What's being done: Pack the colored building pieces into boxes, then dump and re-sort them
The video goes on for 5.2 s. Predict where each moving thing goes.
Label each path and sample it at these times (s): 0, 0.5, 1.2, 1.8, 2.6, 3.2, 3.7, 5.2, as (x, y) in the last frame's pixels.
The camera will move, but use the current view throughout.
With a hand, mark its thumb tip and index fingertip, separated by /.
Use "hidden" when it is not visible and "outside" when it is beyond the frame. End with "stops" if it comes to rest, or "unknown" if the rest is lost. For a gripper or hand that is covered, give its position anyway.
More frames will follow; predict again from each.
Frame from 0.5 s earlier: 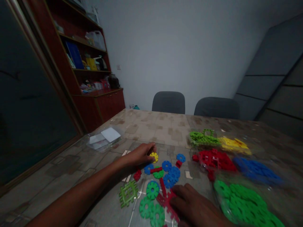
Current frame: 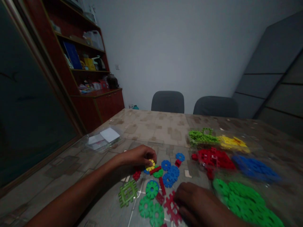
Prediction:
long red bar piece: (156, 170) (157, 171) (164, 173) (172, 176) hidden hidden hidden hidden
long red bar piece: (162, 185) (162, 185) (169, 184) (177, 178) hidden hidden hidden hidden
left hand: (152, 167)/(154, 166) (153, 173)/(154, 171) (159, 176)/(159, 173) (169, 181)/(168, 171) (160, 164)/(171, 158) (160, 159)/(167, 158) (146, 166)/(152, 162) (149, 163)/(155, 160)
right hand: (183, 211)/(177, 214) (165, 211)/(158, 192) (172, 189)/(164, 182) (178, 180)/(172, 177) (215, 158)/(210, 159) (223, 175)/(217, 171) (209, 173)/(206, 173) (164, 177)/(161, 179)

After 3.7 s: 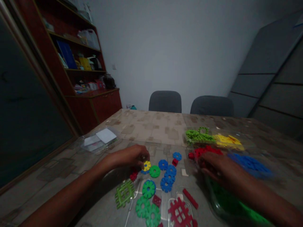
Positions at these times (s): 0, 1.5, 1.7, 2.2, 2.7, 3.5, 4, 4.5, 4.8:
green flower-shaped disc: (155, 171) (154, 175) (156, 176) (156, 178) (155, 178) (147, 189) (179, 150) (245, 185) hidden
right hand: (205, 171)/(202, 172) (161, 177)/(158, 179) (164, 173)/(161, 177) (162, 187)/(156, 175) (160, 185)/(156, 175) (152, 203)/(145, 195) (181, 154)/(177, 152) (251, 169)/(244, 169) (221, 180)/(210, 179)

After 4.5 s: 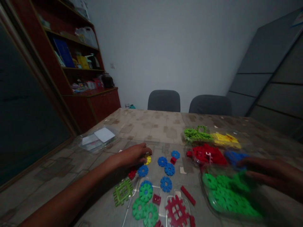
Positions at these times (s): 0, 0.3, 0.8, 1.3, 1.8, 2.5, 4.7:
green flower-shaped disc: (146, 193) (146, 193) (146, 193) (144, 191) (155, 182) (158, 185) (158, 185)
lime green square frame piece: (123, 192) (123, 192) (123, 192) (123, 192) (123, 192) (118, 197) hidden
left hand: (145, 161)/(151, 157) (144, 161)/(150, 158) (144, 162)/(150, 158) (144, 161)/(150, 158) (136, 163)/(142, 158) (136, 162)/(141, 157) (140, 160)/(144, 155)
right hand: (246, 167)/(240, 166) (217, 177)/(207, 176) (154, 206)/(155, 209) (148, 198)/(144, 192) (163, 192)/(154, 184) (118, 204)/(119, 188) unknown

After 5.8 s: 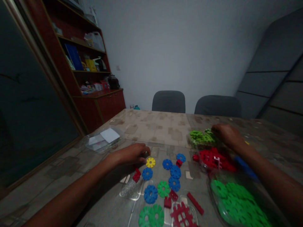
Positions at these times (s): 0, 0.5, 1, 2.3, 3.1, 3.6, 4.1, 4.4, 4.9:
right hand: (212, 132)/(213, 134) (210, 133)/(212, 137) (205, 134)/(205, 131) (206, 131)/(205, 129) (202, 133)/(202, 131) (199, 136)/(197, 133) (198, 133)/(198, 130) stops

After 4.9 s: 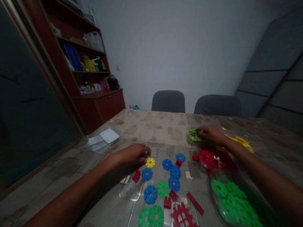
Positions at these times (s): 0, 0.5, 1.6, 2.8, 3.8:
right hand: (196, 132)/(196, 130) (215, 134)/(206, 134) (206, 131)/(206, 127) (211, 135)/(212, 131) (204, 136)/(209, 137)

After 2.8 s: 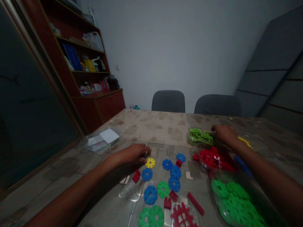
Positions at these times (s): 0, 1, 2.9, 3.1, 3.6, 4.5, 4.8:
right hand: (211, 134)/(213, 131) (205, 136)/(209, 137) (204, 134)/(204, 131) (206, 131)/(206, 134) (203, 136)/(208, 138) (198, 132)/(199, 130) (213, 132)/(212, 134)

